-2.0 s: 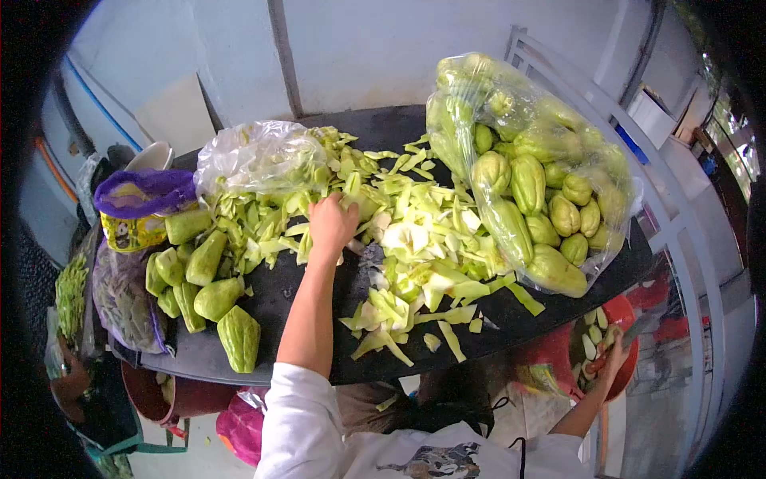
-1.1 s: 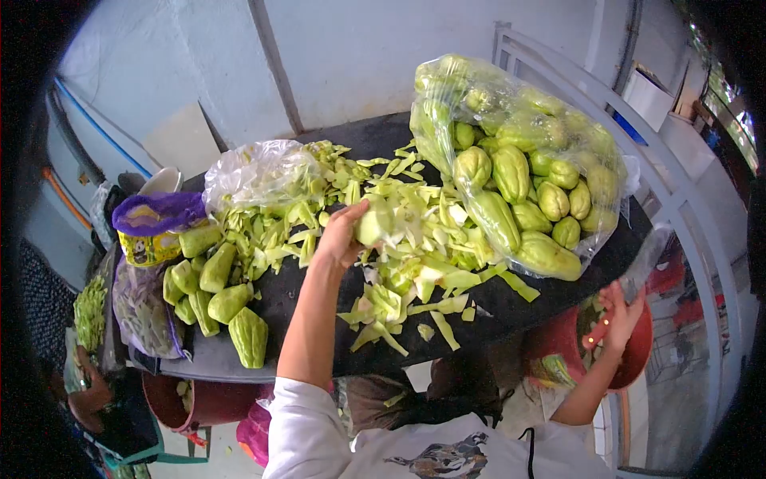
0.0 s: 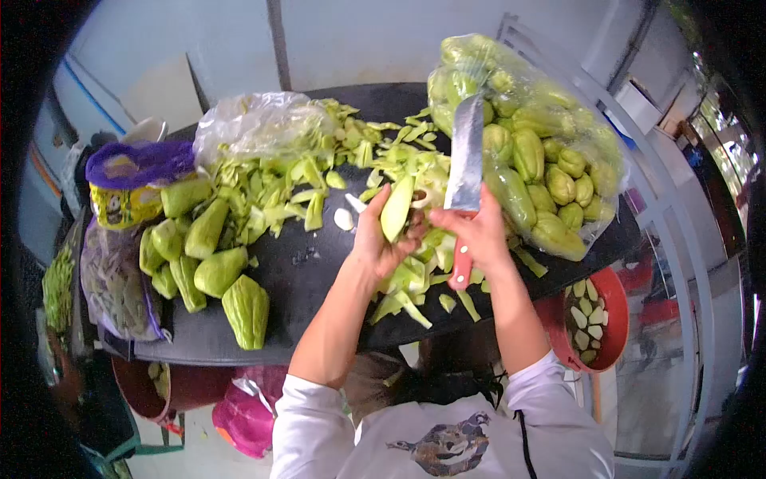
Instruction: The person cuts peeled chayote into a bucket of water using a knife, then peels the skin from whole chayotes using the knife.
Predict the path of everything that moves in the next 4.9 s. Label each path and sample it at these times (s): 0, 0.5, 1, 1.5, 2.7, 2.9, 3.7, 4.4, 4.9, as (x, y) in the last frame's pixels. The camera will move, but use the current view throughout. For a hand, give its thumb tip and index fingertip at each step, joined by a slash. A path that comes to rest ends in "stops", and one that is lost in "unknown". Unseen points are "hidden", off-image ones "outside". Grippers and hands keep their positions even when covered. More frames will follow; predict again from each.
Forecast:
large knife with red handle: (464, 180) (490, 181) (496, 188) (543, 243) (633, 290) (643, 251) (441, 114) (428, 115) (385, 131)
peeled pale chayote half: (397, 208) (413, 224) (416, 231) (513, 270) hidden hidden hidden hidden hidden
large ridged green chayote: (247, 311) (247, 311) (247, 311) (247, 311) (306, 261) (349, 203) (370, 202) (363, 194) (358, 196)
left hand: (386, 184)/(422, 194) (405, 199)/(435, 210) (410, 205)/(424, 211) (438, 264)/(429, 237) (295, 238)/(286, 225) (325, 181)/(353, 178) (336, 167)/(368, 171) (336, 163)/(370, 168) (335, 172)/(362, 171)
right hand: (431, 213)/(451, 186) (460, 206)/(473, 191) (462, 217)/(479, 198) (530, 275)/(522, 230) (620, 286)/(629, 290) (631, 258)/(633, 255) (410, 169)/(432, 133) (413, 162)/(426, 146) (408, 171)/(417, 168)

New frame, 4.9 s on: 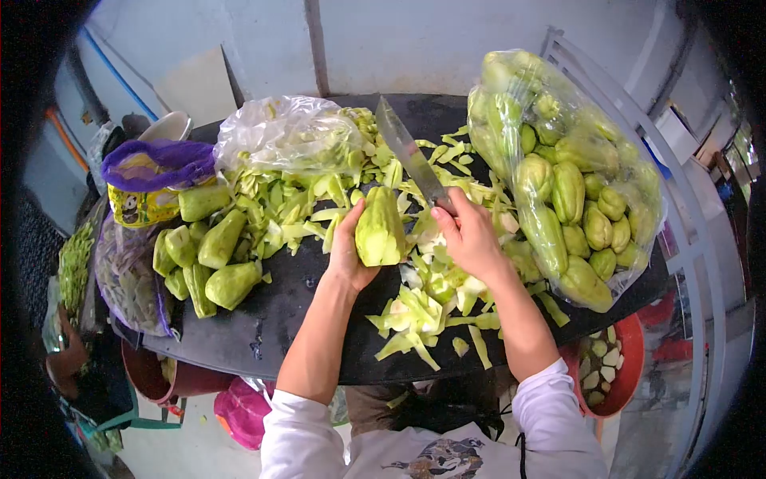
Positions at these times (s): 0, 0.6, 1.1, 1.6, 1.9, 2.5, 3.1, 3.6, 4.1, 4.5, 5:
large knife with red handle: (414, 162) (408, 188) (399, 196) (395, 194) (394, 195) (381, 204) (373, 208) (362, 226) (356, 231) (385, 196) (435, 176)
large ridged green chayote: (379, 228) (387, 260) (387, 266) (386, 263) (385, 263) (382, 259) (385, 255) (386, 245) (385, 239) (361, 226) (372, 222)
left hand: (357, 200)/(387, 200) (376, 245)/(405, 220) (379, 254)/(406, 232) (382, 243)/(403, 227) (380, 238)/(401, 225) (373, 233)/(392, 210) (378, 231)/(397, 200) (356, 216)/(390, 194) (368, 208)/(385, 190) (334, 198)/(363, 194) (350, 202)/(384, 201)
right hand: (435, 210)/(446, 206) (410, 278)/(426, 226) (407, 275)/(427, 230) (403, 275)/(429, 229) (399, 280)/(422, 229) (392, 292)/(413, 235) (390, 297)/(410, 231) (386, 289)/(411, 242) (387, 279)/(417, 249) (404, 247)/(412, 250) (440, 205)/(439, 204)

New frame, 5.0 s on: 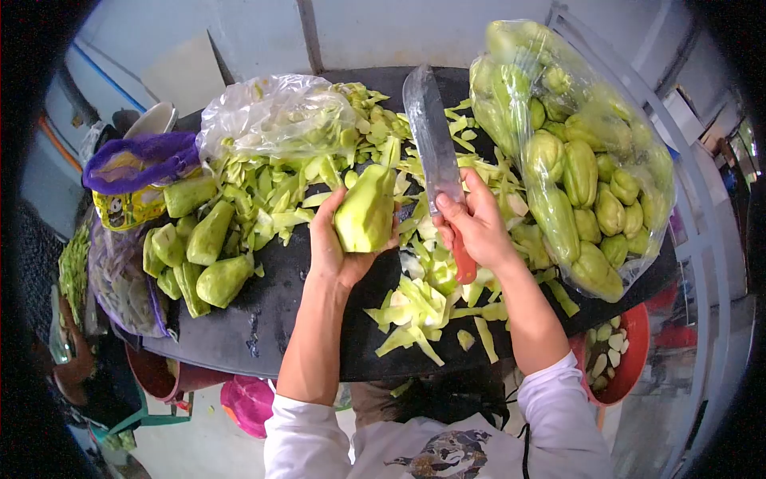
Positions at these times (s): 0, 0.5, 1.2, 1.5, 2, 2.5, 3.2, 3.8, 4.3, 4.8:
large knife with red handle: (437, 156) (437, 147) (417, 147) (405, 157) (393, 161) (399, 161) (383, 180) (371, 185) (345, 211) (429, 169)
large ridged green chayote: (366, 210) (395, 245) (393, 241) (389, 242) (388, 241) (383, 238) (387, 241) (387, 232) (383, 216) (363, 209)
left hand: (340, 188)/(380, 185) (365, 241)/(407, 205) (371, 237)/(402, 196) (370, 234)/(398, 194) (370, 226)/(401, 190) (367, 222)/(393, 186) (368, 224)/(395, 200) (361, 225)/(379, 199) (344, 210)/(369, 181) (332, 196)/(376, 178)
right hand: (442, 189)/(441, 187) (417, 255)/(453, 209) (407, 268)/(449, 197) (403, 265)/(449, 211) (393, 278)/(430, 227) (386, 285)/(417, 234) (387, 289)/(422, 222) (382, 283)/(421, 232) (381, 272)/(417, 232) (449, 190)/(436, 231)

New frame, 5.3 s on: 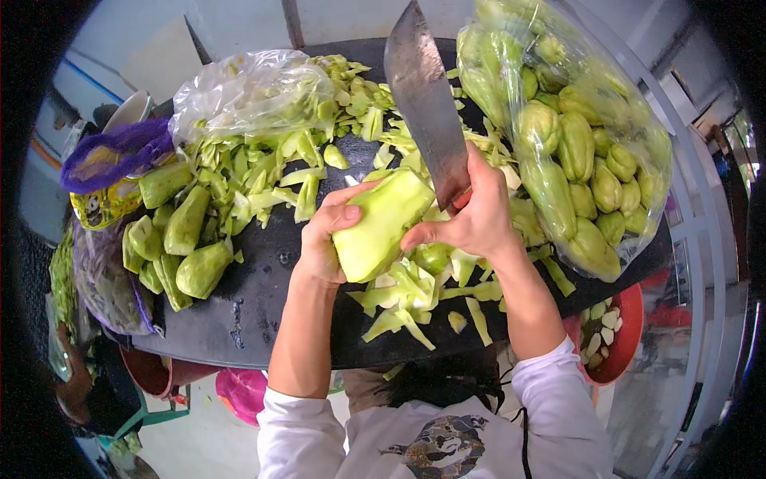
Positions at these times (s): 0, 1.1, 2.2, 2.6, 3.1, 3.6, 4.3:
large knife with red handle: (431, 114) (366, 139) (341, 166) (335, 183) (330, 189) (438, 113) (420, 118)
large ridged green chayote: (381, 225) (360, 220) (365, 208) (365, 201) (357, 187) (372, 208) (379, 228)
left hand: (350, 212)/(393, 180) (334, 195)/(381, 167) (328, 195)/(365, 169) (315, 190)/(361, 174) (313, 189)/(348, 169) (336, 188)/(392, 173) (340, 209)/(392, 189)
right hand: (402, 238)/(440, 171) (377, 250)/(424, 200) (365, 277)/(398, 200) (363, 271)/(405, 204) (365, 248)/(390, 216) (412, 204)/(434, 168) (402, 252)/(441, 179)

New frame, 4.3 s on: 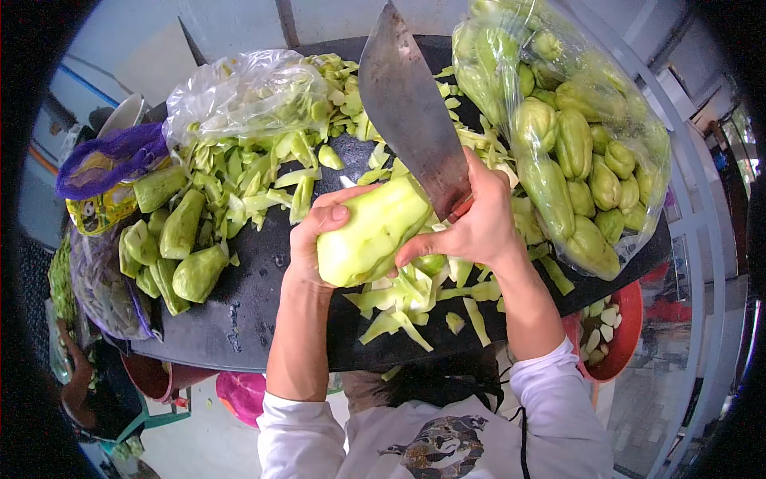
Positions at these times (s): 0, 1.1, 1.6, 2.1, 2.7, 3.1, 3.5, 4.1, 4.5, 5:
large knife with red handle: (414, 117) (357, 152) (341, 168) (335, 175) (392, 129) (422, 114) (415, 116) (366, 143) (349, 162) (332, 181)
large ridged green chayote: (373, 231) (358, 227) (355, 217) (359, 208) (354, 192) (374, 220) (375, 231) (360, 224) (356, 217) (357, 206)
left hand: (332, 212)/(387, 190) (321, 194)/(367, 176) (316, 197)/(356, 173) (313, 195)/(354, 172) (314, 179)/(352, 164) (342, 202)/(386, 181) (341, 207)/(385, 189) (323, 194)/(372, 176) (314, 196)/(356, 171) (305, 193)/(343, 176)
right hand: (397, 256)/(436, 179) (376, 269)/(421, 198) (367, 277)/(398, 191) (363, 272)/(401, 201) (383, 219)/(403, 180) (403, 258)/(440, 173) (403, 266)/(434, 153) (383, 274)/(430, 194) (372, 284)/(417, 202) (366, 258)/(412, 204)

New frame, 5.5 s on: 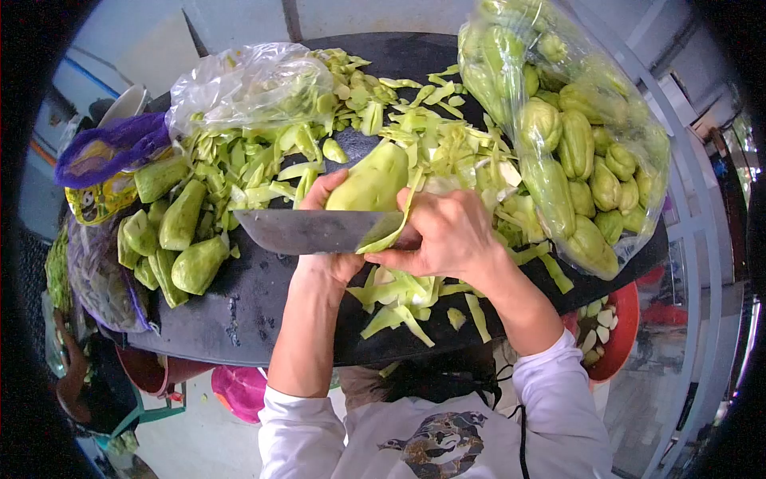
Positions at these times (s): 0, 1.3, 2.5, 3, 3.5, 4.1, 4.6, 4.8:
large knife with red handle: (326, 231) (425, 118) (426, 114) (382, 141) (361, 156) (334, 197) (441, 121) (441, 110)
large ridged green chayote: (369, 192) (385, 234) (382, 221) (374, 223) (371, 218) (375, 187) (355, 180) (362, 184)
left hand: (335, 171)/(373, 169) (343, 224)/(403, 191) (342, 212)/(394, 178) (338, 206)/(381, 171) (334, 205)/(368, 171) (314, 188)/(356, 168) (318, 165)/(359, 152) (325, 172)/(373, 162)
right hand: (372, 257)/(406, 204) (418, 263)/(444, 182) (408, 257)/(458, 177) (388, 276)/(435, 192) (380, 276)/(416, 178) (378, 251)/(408, 188) (466, 143)/(449, 192) (416, 194)/(446, 182)

